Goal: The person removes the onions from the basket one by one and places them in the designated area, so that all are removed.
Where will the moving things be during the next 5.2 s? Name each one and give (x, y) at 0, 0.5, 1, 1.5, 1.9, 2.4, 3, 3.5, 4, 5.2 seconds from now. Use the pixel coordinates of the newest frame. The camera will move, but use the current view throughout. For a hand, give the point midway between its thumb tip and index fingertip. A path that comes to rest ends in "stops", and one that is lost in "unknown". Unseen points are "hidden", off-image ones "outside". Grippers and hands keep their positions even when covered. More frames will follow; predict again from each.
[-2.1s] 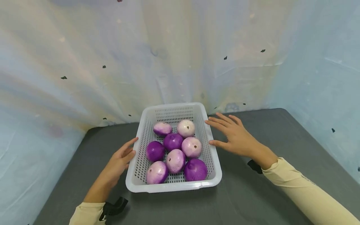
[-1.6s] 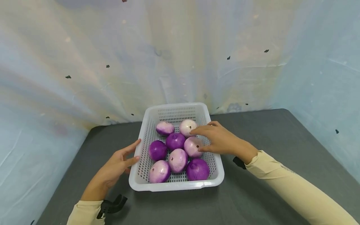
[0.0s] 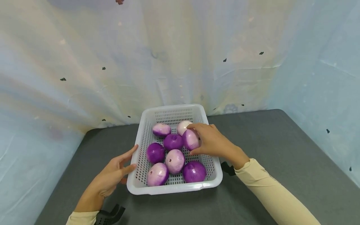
purple onion with pale pink base: (191, 139) (207, 139) (211, 140) (214, 137) (223, 132) (228, 134) (228, 135) (230, 137) stops
right hand: (186, 142) (204, 140) (209, 140) (213, 138) (222, 133) (227, 134) (227, 135) (228, 137) (228, 138) (229, 140)

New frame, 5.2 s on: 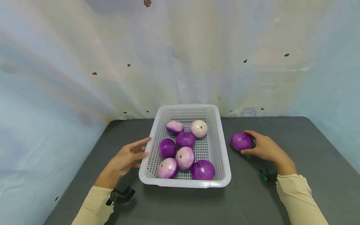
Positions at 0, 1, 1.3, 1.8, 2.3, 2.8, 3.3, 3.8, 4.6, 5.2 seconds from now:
right hand: (241, 143) (241, 143) (241, 143) (241, 143) (241, 143) (241, 143) (241, 144) (235, 137) (201, 162) (198, 170)

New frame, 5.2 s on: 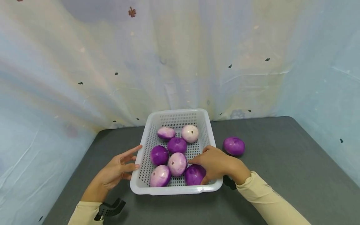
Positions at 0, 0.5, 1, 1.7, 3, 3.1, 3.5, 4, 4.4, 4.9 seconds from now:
large dark purple onion: (196, 175) (195, 173) (200, 163) (221, 155) (242, 140) (243, 139) (246, 137) (248, 136) (252, 135) (255, 139)
right hand: (191, 175) (190, 174) (196, 164) (218, 156) (240, 138) (241, 138) (245, 137) (247, 135) (251, 134) (253, 138)

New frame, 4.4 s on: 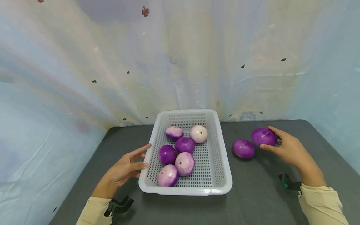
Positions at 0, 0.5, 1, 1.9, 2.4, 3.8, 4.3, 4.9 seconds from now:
large dark purple onion: (264, 138) (266, 143) (265, 146) stops
right hand: (262, 137) (265, 142) (263, 145) (259, 139) (217, 131) (194, 137) (195, 141) (196, 142)

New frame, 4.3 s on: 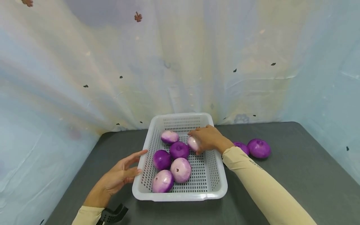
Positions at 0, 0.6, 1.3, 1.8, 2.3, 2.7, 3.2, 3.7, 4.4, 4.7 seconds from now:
light purple onion with white base: (195, 142) (194, 143) (192, 138) (191, 136) (191, 137) (190, 137) (191, 135) (208, 136) (239, 136) (252, 138)
right hand: (190, 145) (191, 145) (189, 137) (188, 137) (187, 137) (187, 138) (188, 135) (206, 136) (237, 137) (250, 138)

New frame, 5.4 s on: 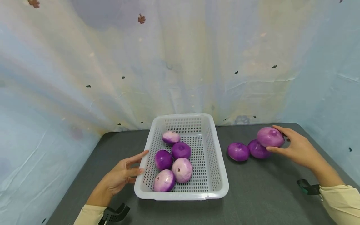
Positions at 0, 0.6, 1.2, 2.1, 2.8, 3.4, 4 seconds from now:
light purple onion with white base: (271, 138) (278, 140) (282, 142) (282, 147) stops
right hand: (269, 139) (276, 141) (280, 142) (281, 147) (280, 147) (263, 128) (194, 118)

